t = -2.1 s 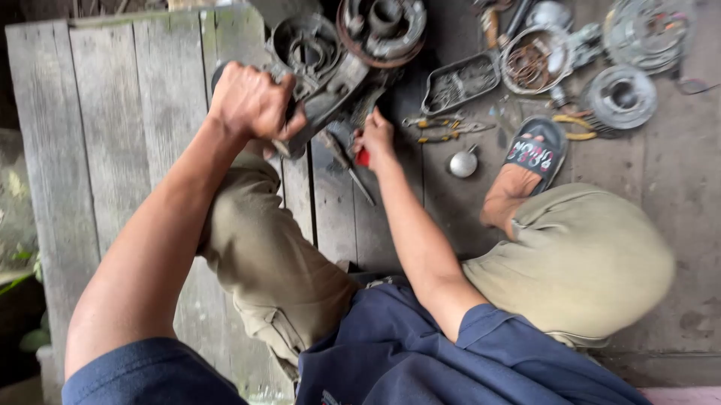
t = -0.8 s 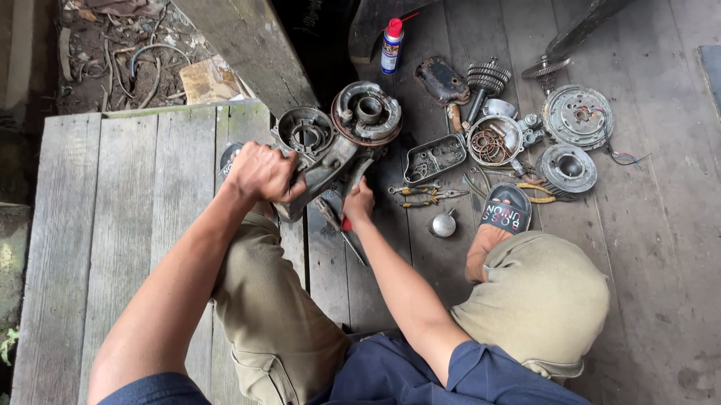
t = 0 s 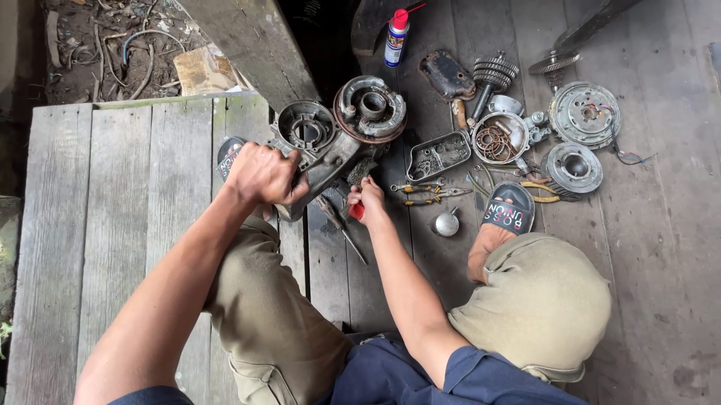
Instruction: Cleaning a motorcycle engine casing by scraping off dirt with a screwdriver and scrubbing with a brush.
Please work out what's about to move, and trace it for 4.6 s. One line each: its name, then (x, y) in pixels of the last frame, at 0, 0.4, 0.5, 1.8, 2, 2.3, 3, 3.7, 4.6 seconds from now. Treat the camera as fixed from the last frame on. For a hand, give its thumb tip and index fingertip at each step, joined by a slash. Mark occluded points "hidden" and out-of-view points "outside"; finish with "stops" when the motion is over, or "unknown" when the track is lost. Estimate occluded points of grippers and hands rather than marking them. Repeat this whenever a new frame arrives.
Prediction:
wire brush with red handle: (360, 185) (353, 193) (348, 198) (372, 185) (358, 198) (351, 210) (358, 206) (350, 219) (339, 219)
grey metal engine casing: (332, 149) (330, 154) (330, 153) (334, 162) (331, 161) (331, 168) stops
right hand: (367, 178)/(367, 174) (356, 187)/(360, 182) (349, 196)/(354, 188) (374, 184)/(379, 181) (364, 190)/(365, 183) (351, 206)/(356, 196) (362, 204)/(371, 193) (351, 218)/(360, 206) (340, 219)/(345, 206)

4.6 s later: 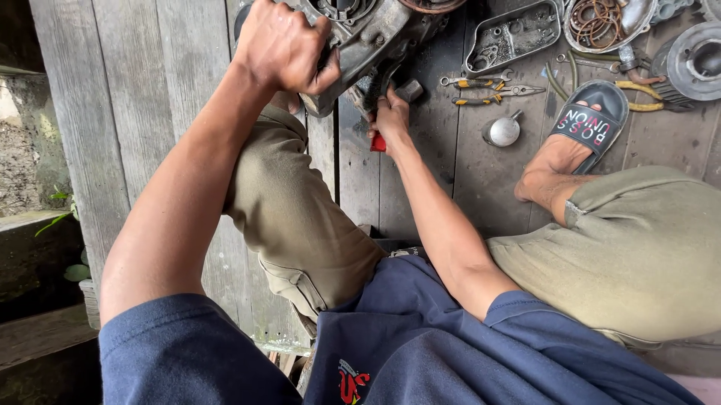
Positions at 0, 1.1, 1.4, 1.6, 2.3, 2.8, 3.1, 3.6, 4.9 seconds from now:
wire brush with red handle: (381, 99) (381, 100) (373, 102) (376, 95) (392, 69) (386, 69) (386, 75) (394, 62) (393, 69)
grey metal engine casing: (367, 29) (368, 26) (369, 29) (371, 6) (372, 7) (370, 0) stops
left hand: (331, 49)/(305, 38) (327, 48)/(304, 37) (331, 47)/(302, 38) (332, 44)/(301, 24) (329, 40)/(303, 24) (327, 35)/(300, 19) (325, 34)/(299, 19) (327, 34)/(298, 19) (326, 41)/(300, 27)
right hand: (382, 99)/(389, 81) (385, 111)/(386, 90) (375, 114)/(383, 92) (375, 101)/(385, 80) (395, 74)/(402, 57) (386, 76)/(395, 57) (386, 85)/(395, 66) (389, 72)/(398, 50) (392, 74)/(398, 58)

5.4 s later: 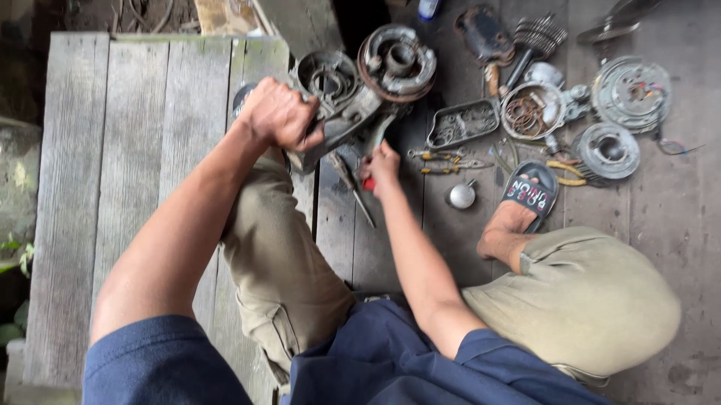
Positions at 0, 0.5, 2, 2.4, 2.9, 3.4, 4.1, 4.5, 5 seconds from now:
wire brush with red handle: (375, 149) (370, 164) (377, 160) (366, 165) (377, 160) (372, 166) (375, 165) (375, 166) (363, 171)
grey metal engine casing: (351, 101) (354, 116) (352, 117) (352, 118) (348, 117) (351, 120) (351, 120) (352, 121) (357, 122)
right hand: (379, 146)/(382, 139) (370, 166)/(377, 153) (382, 157)/(384, 150) (367, 164)/(369, 154) (383, 159)/(381, 156) (375, 166)/(376, 157) (378, 165)/(378, 159) (379, 166)/(380, 160) (365, 171)/(365, 162)

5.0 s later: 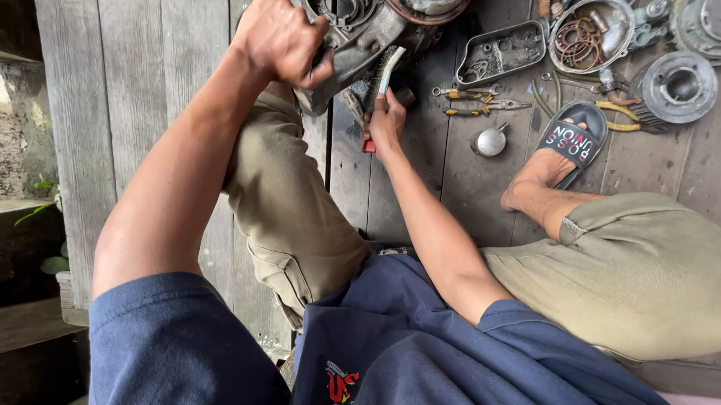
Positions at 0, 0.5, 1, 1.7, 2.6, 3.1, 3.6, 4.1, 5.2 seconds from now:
wire brush with red handle: (380, 94) (361, 111) (363, 106) (359, 107) (376, 95) (377, 91) (373, 98) (367, 107) (379, 109)
left hand: (324, 50)/(304, 38) (325, 48)/(305, 31) (328, 51)/(308, 33) (328, 50)/(302, 37) (326, 53)/(305, 35) (337, 52)/(313, 40) (335, 59)/(310, 47) (339, 52)/(320, 39) (336, 47)/(315, 38)
right hand: (381, 95)/(382, 83) (355, 116)/(357, 102) (365, 102)/(360, 102) (359, 109)/(354, 107) (382, 91)/(375, 93) (380, 84)/(370, 86) (371, 87)/(363, 93) (363, 105)/(359, 104) (380, 117)/(380, 112)

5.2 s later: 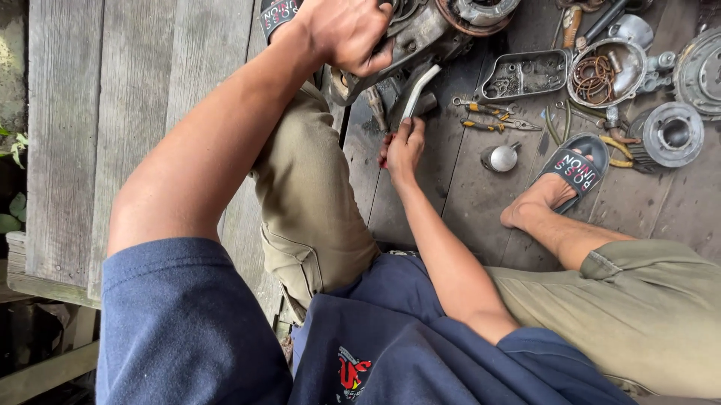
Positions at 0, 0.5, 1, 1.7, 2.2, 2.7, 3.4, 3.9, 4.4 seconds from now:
wire brush with red handle: (407, 113) (403, 90) (393, 107) (404, 117) (403, 112) (393, 127) (413, 95) (411, 101) (412, 101)
grey metal engine casing: (410, 32) (412, 26) (416, 16) (416, 19) (418, 28) (418, 36) (419, 30) stops
left hand: (386, 45)/(366, 31) (388, 49)/(363, 36) (398, 40)/(372, 22) (389, 41)/(363, 23) (383, 37)/(359, 25) (375, 49)/(350, 35) (374, 45)/(350, 30) (378, 47)/(357, 24) (376, 42)/(355, 26)
right hand: (407, 121)/(405, 116) (396, 92)/(386, 100) (380, 115)/(377, 120) (398, 125)/(386, 138) (402, 125)/(400, 133) (397, 143)/(398, 155) (416, 94)/(401, 111) (412, 102)/(397, 115) (412, 99)/(399, 116)

